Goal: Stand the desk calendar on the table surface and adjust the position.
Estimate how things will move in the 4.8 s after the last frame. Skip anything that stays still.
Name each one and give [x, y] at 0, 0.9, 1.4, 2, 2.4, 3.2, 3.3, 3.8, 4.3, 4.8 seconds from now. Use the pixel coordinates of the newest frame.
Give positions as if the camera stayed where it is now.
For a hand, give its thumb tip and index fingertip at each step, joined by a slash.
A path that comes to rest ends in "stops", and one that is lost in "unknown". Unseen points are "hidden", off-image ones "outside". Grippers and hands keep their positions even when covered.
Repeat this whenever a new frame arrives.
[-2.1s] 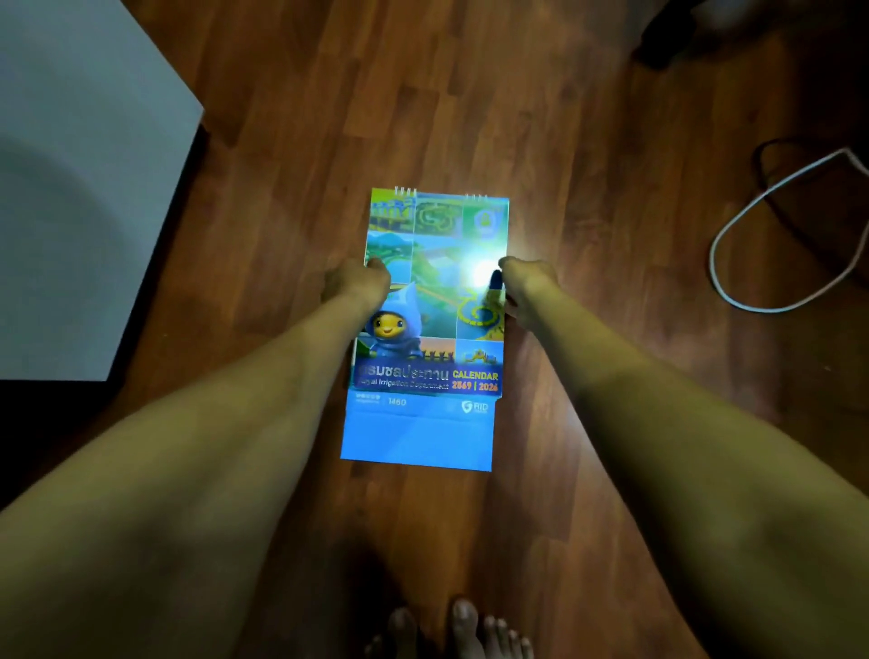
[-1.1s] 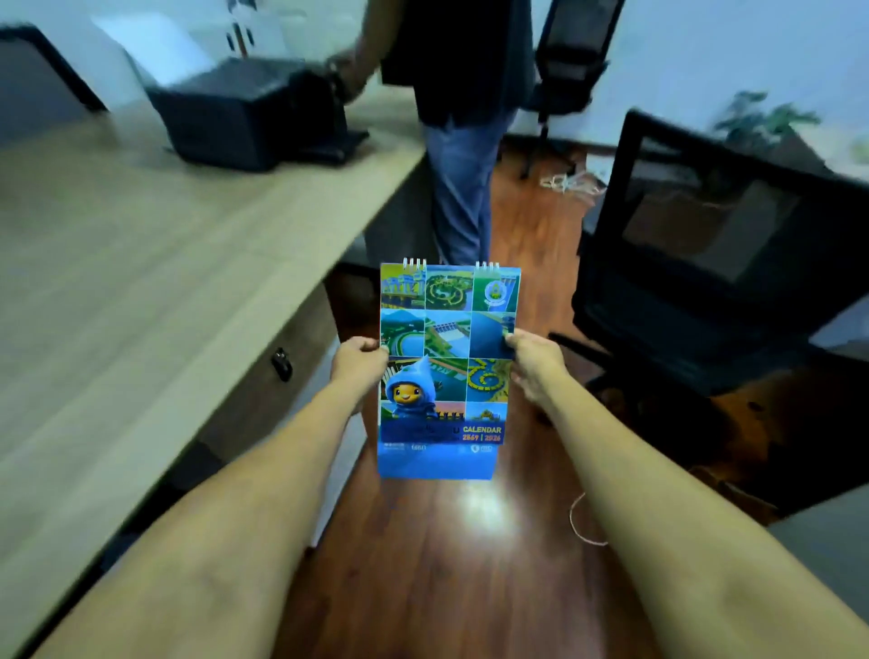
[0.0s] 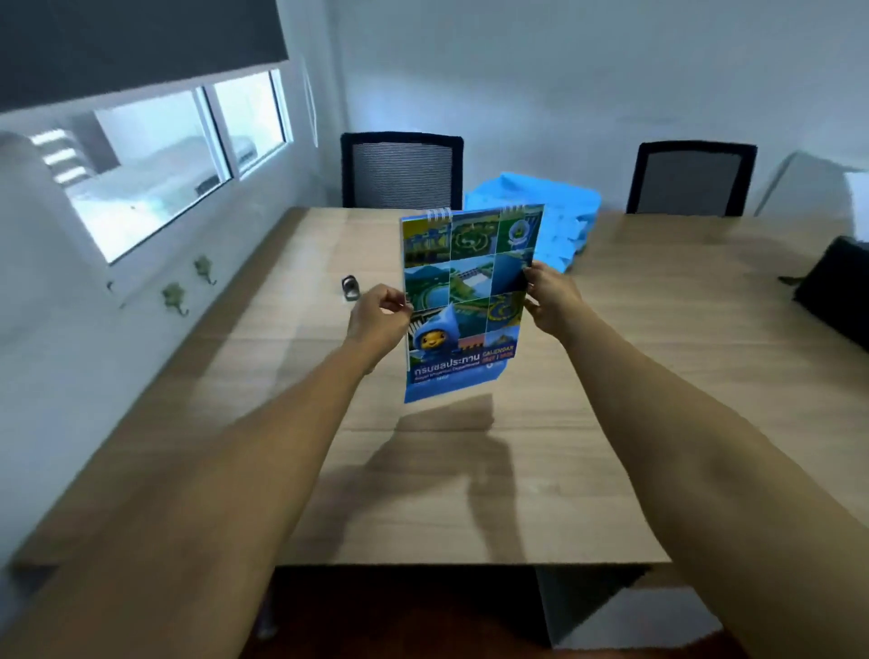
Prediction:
blue spiral desk calendar: [466, 302] [443, 329] [445, 325] [446, 326] [434, 325] [441, 326] [442, 325] [436, 324] [439, 321] [428, 319]
left hand: [409, 308]/[407, 305] [414, 357]/[408, 347] [405, 352]/[408, 336] [417, 353]/[425, 329] [427, 354]/[428, 320] [456, 348]/[442, 310] [456, 346]/[441, 307] [459, 344]/[432, 303] [459, 339]/[438, 303] [449, 341]/[426, 298]
right hand: [521, 273]/[514, 261] [472, 294]/[475, 293] [407, 400]/[448, 339] [417, 387]/[453, 330] [432, 386]/[445, 329] [451, 383]/[448, 340] [452, 382]/[451, 339] [454, 377]/[449, 340] [451, 369]/[448, 340] [449, 370]/[443, 338]

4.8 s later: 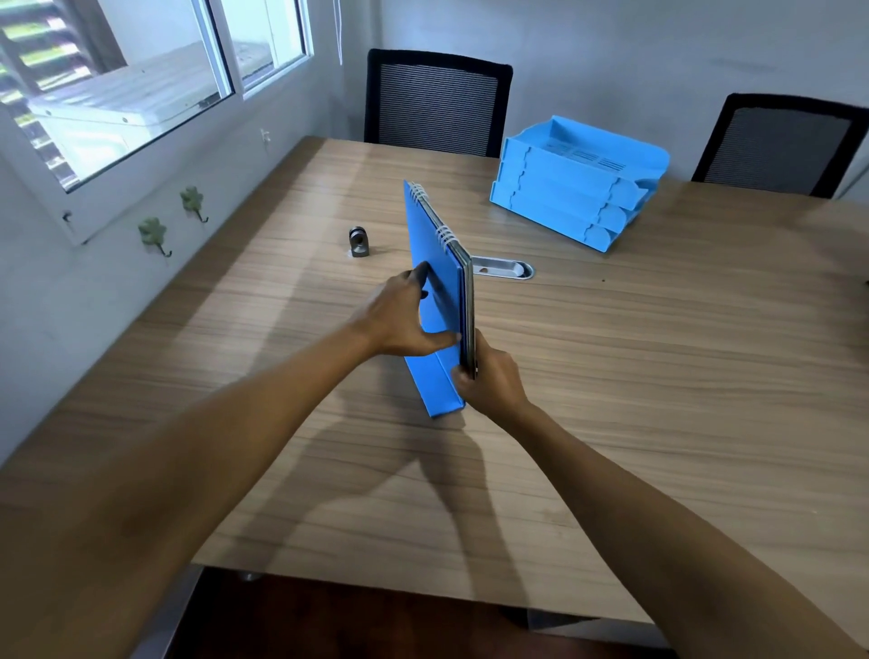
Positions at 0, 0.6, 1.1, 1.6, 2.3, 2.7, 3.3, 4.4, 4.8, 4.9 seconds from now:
blue spiral desk calendar: [441, 302] [443, 303] [444, 293] [463, 306] [457, 315] [469, 311] [462, 304] [495, 312] stops
left hand: [462, 337]/[442, 274] [457, 332]/[445, 284] [444, 303]/[451, 277] [443, 295]/[441, 267] [428, 324]/[413, 300] [464, 364]/[415, 323] [498, 365]/[450, 331] [443, 278]/[461, 281] [429, 278]/[441, 294] [430, 286]/[431, 288]
right hand: [459, 365]/[458, 323] [455, 365]/[458, 328] [454, 347]/[462, 300] [485, 349]/[490, 302] [478, 372]/[493, 321] [511, 239]/[492, 241] [507, 228]/[471, 241] [555, 319]/[533, 316] [574, 317]/[548, 307] [574, 314]/[555, 318]

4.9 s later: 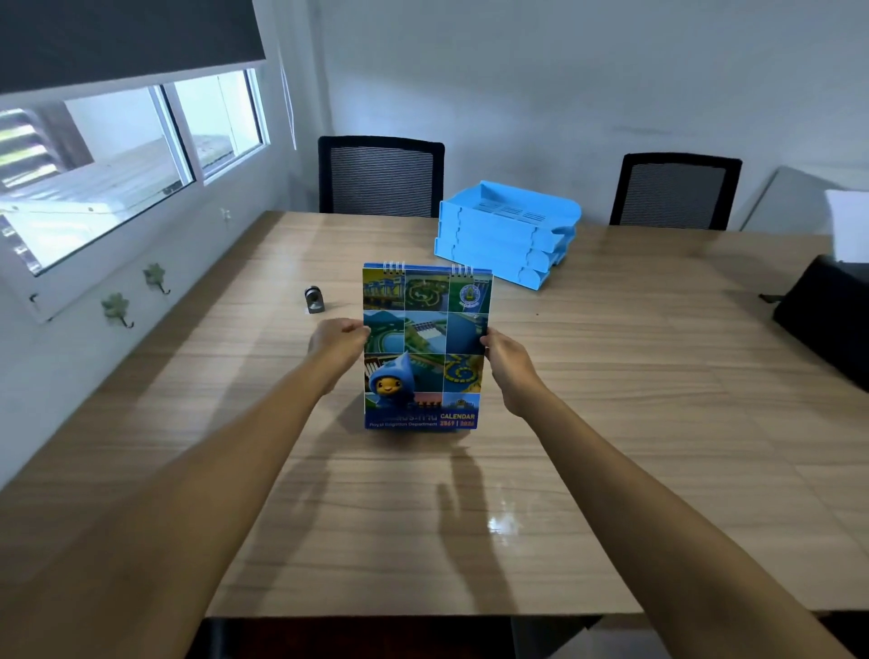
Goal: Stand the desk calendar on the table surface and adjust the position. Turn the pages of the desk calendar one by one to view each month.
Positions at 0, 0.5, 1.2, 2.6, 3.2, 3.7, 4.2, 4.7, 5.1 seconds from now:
blue spiral desk calendar: [425, 348] [426, 347] [425, 363] [427, 367] [421, 358] [422, 366] [424, 353] stops
left hand: [367, 327]/[370, 329] [371, 331]/[378, 326] [367, 317]/[367, 318] [357, 337]/[362, 332] [363, 339]/[369, 333] [361, 340]/[369, 334] [336, 289]/[364, 276] [373, 274]/[386, 245] [368, 333]/[359, 307]
right hand: [488, 338]/[473, 343] [489, 331]/[480, 347] [485, 329]/[492, 327] [504, 278]/[505, 289] [490, 273]/[471, 255] [487, 314]/[489, 304] [524, 270]/[491, 276] [475, 278]/[476, 244] [475, 330]/[495, 312]

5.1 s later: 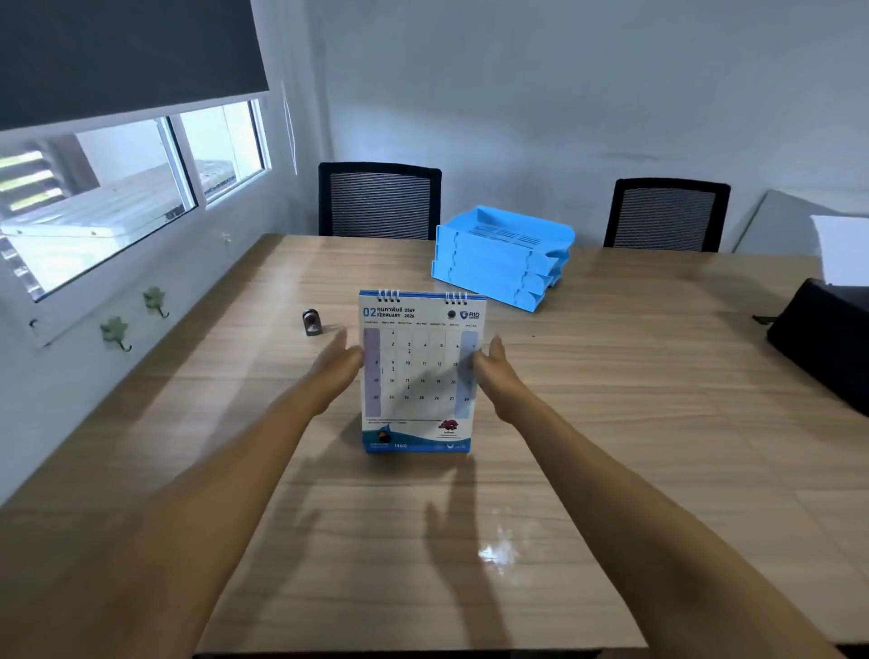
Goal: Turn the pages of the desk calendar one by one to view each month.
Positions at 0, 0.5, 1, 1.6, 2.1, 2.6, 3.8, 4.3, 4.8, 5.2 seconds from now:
left hand: [363, 360]/[355, 333] [377, 379]/[378, 364] [345, 264]/[371, 279] [373, 322]/[360, 295] [369, 365]/[372, 350] [363, 324]/[361, 329] [387, 322]/[353, 285] [391, 361]/[387, 349] [374, 344]/[379, 345] [362, 324]/[359, 326]
right hand: [469, 355]/[489, 337] [462, 368]/[460, 362] [513, 279]/[485, 280] [465, 336]/[487, 307] [460, 368]/[460, 358] [505, 333]/[503, 343] [465, 334]/[488, 289] [469, 354]/[466, 347] [477, 361]/[477, 358] [497, 323]/[497, 326]

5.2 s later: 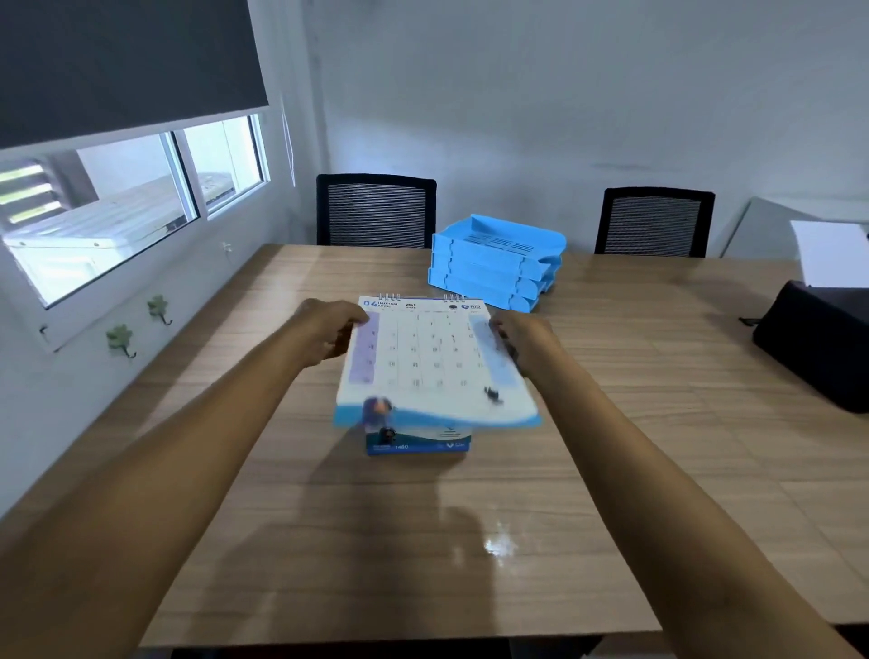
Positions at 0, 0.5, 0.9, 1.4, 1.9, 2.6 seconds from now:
left hand: [366, 324]/[362, 326] [391, 301]/[389, 274] [394, 323]/[379, 274] [402, 363]/[362, 338] [365, 338]/[356, 346] [383, 313]/[376, 276]
right hand: [493, 322]/[493, 325] [445, 315]/[449, 279] [447, 315]/[455, 279] [458, 363]/[467, 346] [488, 341]/[485, 347] [469, 320]/[470, 280]

